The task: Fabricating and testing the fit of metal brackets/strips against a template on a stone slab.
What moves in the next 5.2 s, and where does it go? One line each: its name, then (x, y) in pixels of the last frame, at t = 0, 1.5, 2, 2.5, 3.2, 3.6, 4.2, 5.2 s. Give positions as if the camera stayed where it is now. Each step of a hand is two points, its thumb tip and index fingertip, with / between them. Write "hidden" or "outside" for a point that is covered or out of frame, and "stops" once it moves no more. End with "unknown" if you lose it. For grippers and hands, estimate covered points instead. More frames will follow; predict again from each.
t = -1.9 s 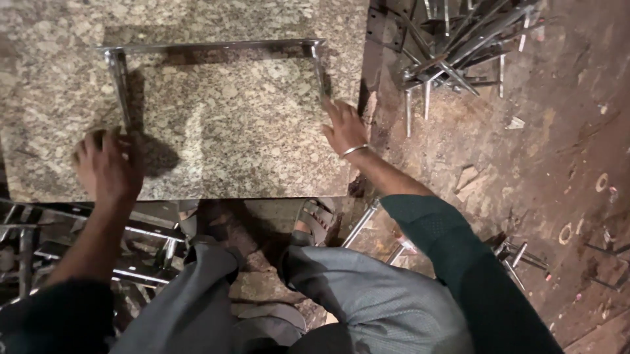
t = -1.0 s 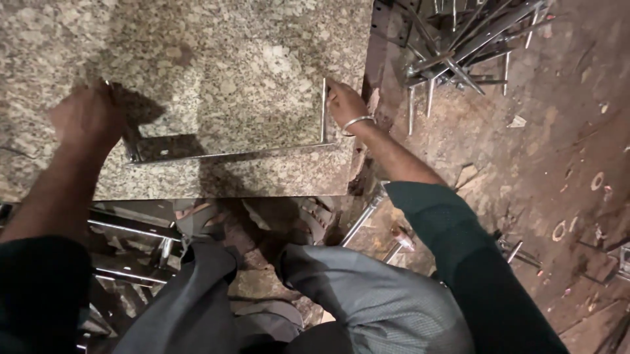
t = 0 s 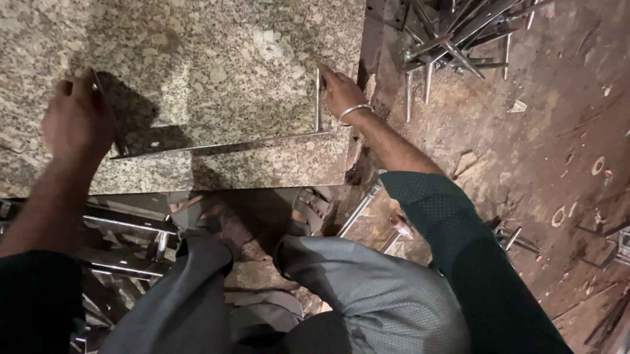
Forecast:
long chrome two-legged bracket: (220, 146) (230, 144) (223, 106) (193, 44) (187, 43) (203, 47) (335, 97) (365, 157)
steel hammer with chrome handle: (359, 209) (359, 209) (359, 209) (359, 209) (359, 209) (359, 209) (369, 209) (418, 182)
left hand: (103, 92)/(89, 75) (125, 108)/(97, 86) (84, 101)/(71, 105) (129, 160)/(104, 124) (131, 171)/(111, 149) (129, 87)/(103, 61) (293, 125)/(274, 129) (332, 182)/(319, 182)
right hand: (331, 88)/(320, 61) (328, 97)/(326, 61) (332, 57)/(337, 52) (319, 109)/(326, 79) (319, 124)/(319, 95) (347, 163)/(362, 138) (328, 228)/(340, 225) (390, 196)/(384, 204)

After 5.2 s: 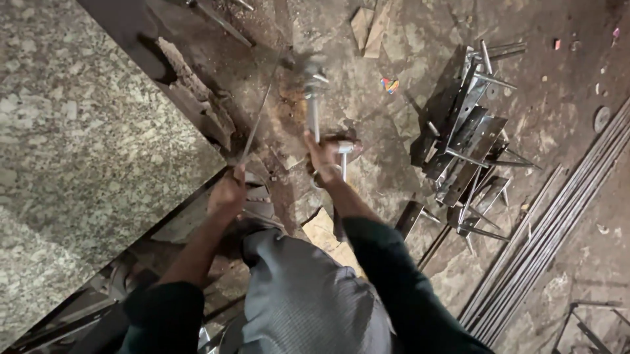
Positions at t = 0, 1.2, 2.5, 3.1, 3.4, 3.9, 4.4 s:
long chrome two-legged bracket: (259, 116) (38, 165) outside outside outside outside (63, 227)
steel hammer with chrome handle: (313, 116) (301, 179) stops
left hand: (242, 173)/(237, 176) (5, 236)/outside outside outside outside outside outside
right hand: (314, 138)/(314, 149) (265, 145)/(272, 121) (116, 109)/(86, 81) (121, 128)/(70, 96) (123, 127)/(75, 93) (86, 114)/(36, 72) (45, 68)/(31, 54)

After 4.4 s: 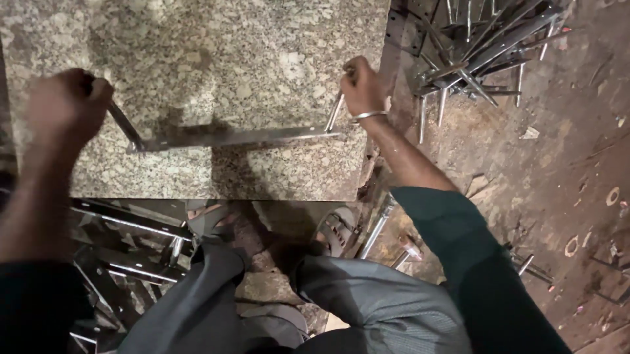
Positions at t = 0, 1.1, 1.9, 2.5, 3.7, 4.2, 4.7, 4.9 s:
long chrome two-legged bracket: (239, 140) (235, 148) (237, 138) (255, 161) (240, 167) (390, 75) (561, 22) (538, 31)
left hand: (101, 82)/(95, 94) (120, 103)/(108, 99) (151, 142)/(148, 142) (181, 165)/(175, 170) (108, 119)/(125, 122) unknown
right hand: (345, 74)/(348, 65) (328, 93)/(329, 73) (304, 171)/(306, 154) (292, 145)/(288, 133) (322, 150)/(330, 151) (397, 159)/(390, 163) (524, 43)/(541, 38) (418, 105)/(436, 75)

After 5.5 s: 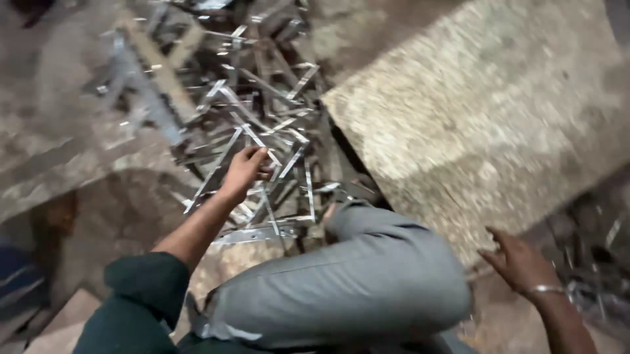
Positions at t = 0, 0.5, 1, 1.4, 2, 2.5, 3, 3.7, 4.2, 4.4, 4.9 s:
short chrome two-legged bracket: (150, 90) (147, 94) (130, 88) (355, 126) (458, 168) (450, 171) (456, 155) (449, 165) (451, 173) stops
left hand: (262, 149)/(266, 151) (174, 123)/(166, 128) (170, 145)/(147, 141) (304, 146)/(314, 137) (407, 152)/(399, 148) (394, 144)/(382, 155) (406, 132)/(406, 133) (400, 140)/(392, 140) (402, 142)/(399, 150) (405, 143)/(396, 147) (403, 144)/(390, 144)
right hand: (479, 252)/(490, 229) (490, 273)/(487, 251) (480, 250)/(479, 233) (468, 195)/(481, 174) (487, 219)/(481, 219) (471, 225)/(468, 221) (470, 211)/(476, 206) (471, 222)/(475, 216) (467, 232)/(477, 223) stops

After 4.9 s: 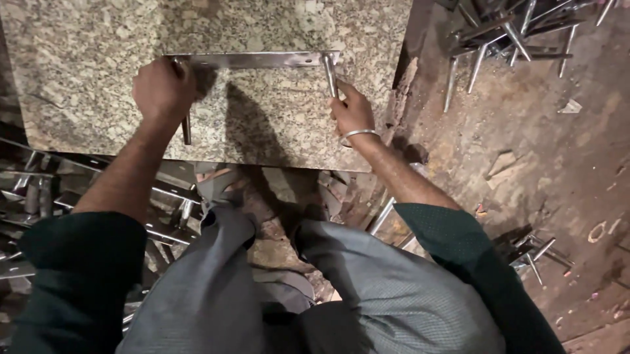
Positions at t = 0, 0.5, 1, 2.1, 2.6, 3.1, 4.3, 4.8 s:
short chrome two-legged bracket: (254, 60) (256, 76) (261, 75) (259, 74) (240, 1) outside (243, 11) (262, 129)
left hand: (184, 62)/(173, 73) (183, 87)/(191, 99) (203, 96)/(193, 92) (165, 71)/(192, 100) (187, 71)/(178, 63) (199, 122)/(191, 94) (190, 98)/(178, 99) (189, 63)/(177, 80)
right hand: (331, 101)/(336, 79) (330, 96)/(330, 89) (306, 112)/(306, 69) (354, 74)/(346, 88) (330, 87)/(333, 69) (321, 103)/(331, 61) (327, 84)/(333, 76) (337, 80)/(344, 85)

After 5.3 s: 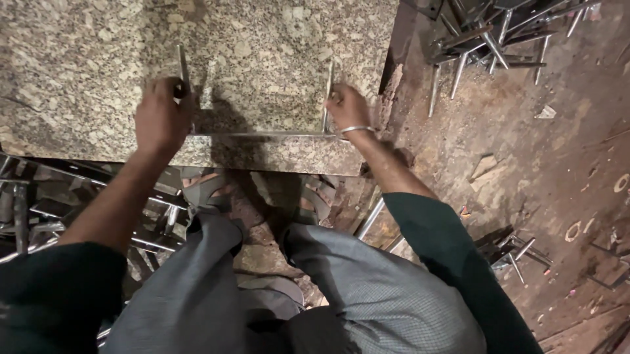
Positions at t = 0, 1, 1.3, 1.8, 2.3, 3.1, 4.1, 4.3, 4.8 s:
short chrome two-legged bracket: (261, 136) (255, 135) (255, 136) (254, 73) (247, 24) (246, 24) (242, 25) (238, 52) (300, 87)
steel hammer with chrome handle: (372, 216) (372, 216) (372, 216) (372, 216) (372, 216) (372, 216) (372, 216) (372, 216) (414, 221)
left hand: (188, 92)/(178, 92) (179, 81)/(175, 52) (181, 85)/(174, 51) (179, 81)/(156, 58) (192, 122)/(175, 90) (190, 127)/(184, 105) (183, 50)/(167, 14) (201, 67)/(184, 58) (268, 103)/(254, 95)
right hand: (324, 101)/(331, 94) (338, 95)/(328, 61) (336, 94)/(328, 62) (331, 76)/(335, 71) (320, 117)/(325, 91) (316, 128)/(321, 103) (332, 161)/(344, 136) (350, 206)/(366, 189) (351, 219)/(362, 214)

